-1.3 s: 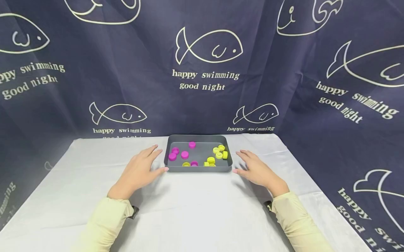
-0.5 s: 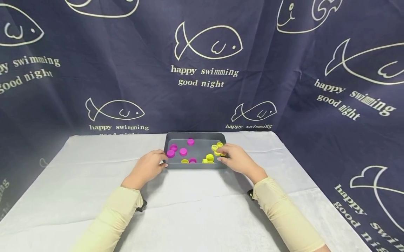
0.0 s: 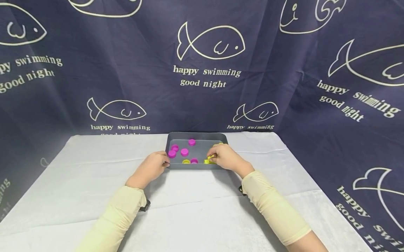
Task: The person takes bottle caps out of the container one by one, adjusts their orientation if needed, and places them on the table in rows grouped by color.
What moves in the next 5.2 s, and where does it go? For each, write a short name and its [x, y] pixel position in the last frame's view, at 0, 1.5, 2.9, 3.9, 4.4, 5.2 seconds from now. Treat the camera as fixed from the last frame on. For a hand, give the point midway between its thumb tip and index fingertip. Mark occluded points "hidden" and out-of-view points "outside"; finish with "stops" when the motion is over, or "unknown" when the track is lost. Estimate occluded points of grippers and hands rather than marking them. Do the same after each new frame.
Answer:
yellow bottle cap: [206, 162] [204, 162] [224, 164] [231, 176] stops
right hand: [213, 159] [212, 164] [226, 167] [238, 180] stops

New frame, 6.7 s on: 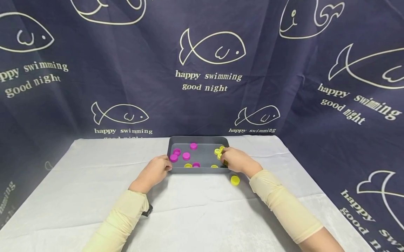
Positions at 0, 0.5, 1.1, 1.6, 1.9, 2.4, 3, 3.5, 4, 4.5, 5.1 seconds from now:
yellow bottle cap: [225, 162] [225, 162] [225, 162] [223, 159] [222, 156] [222, 161] [225, 171] [224, 179] stops
right hand: [230, 164] [231, 165] [229, 165] [226, 163] [221, 158] [222, 165] [226, 174] [228, 182] stops

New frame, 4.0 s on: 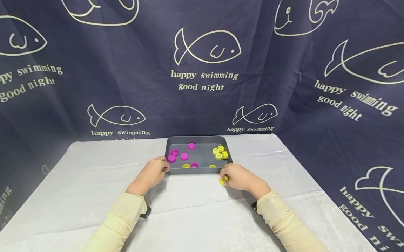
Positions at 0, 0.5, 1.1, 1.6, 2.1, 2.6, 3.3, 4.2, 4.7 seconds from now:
right hand: [228, 183] [227, 184] [226, 182] [224, 171] [218, 165] stops

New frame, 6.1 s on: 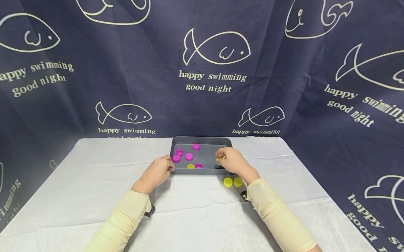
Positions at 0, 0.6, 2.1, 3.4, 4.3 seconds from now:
yellow bottle cap: [220, 160] [221, 162] [216, 183] stops
right hand: [221, 159] [222, 166] [220, 187] [218, 183] [220, 167]

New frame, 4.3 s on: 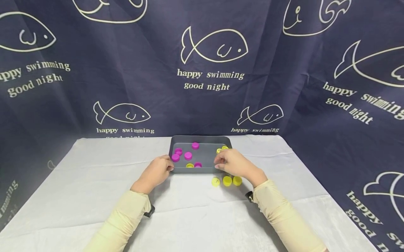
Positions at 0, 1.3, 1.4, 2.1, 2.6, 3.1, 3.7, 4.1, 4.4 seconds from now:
yellow bottle cap: hidden [228, 155] [228, 155] [228, 155] [227, 154] [228, 155] [233, 170] [239, 184] [239, 185]
right hand: [219, 166] [231, 156] [231, 156] [231, 157] [230, 157] [230, 158] [237, 172] [244, 184] [245, 187]

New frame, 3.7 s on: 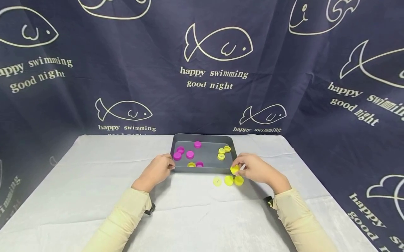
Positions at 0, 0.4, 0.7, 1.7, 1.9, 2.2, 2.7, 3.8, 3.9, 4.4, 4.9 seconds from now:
yellow bottle cap: [235, 169] [241, 183] [241, 185] [242, 192] stops
right hand: [239, 172] [247, 184] [247, 187] [250, 192] [251, 193] [251, 194] [251, 194] [236, 155] [234, 151] stops

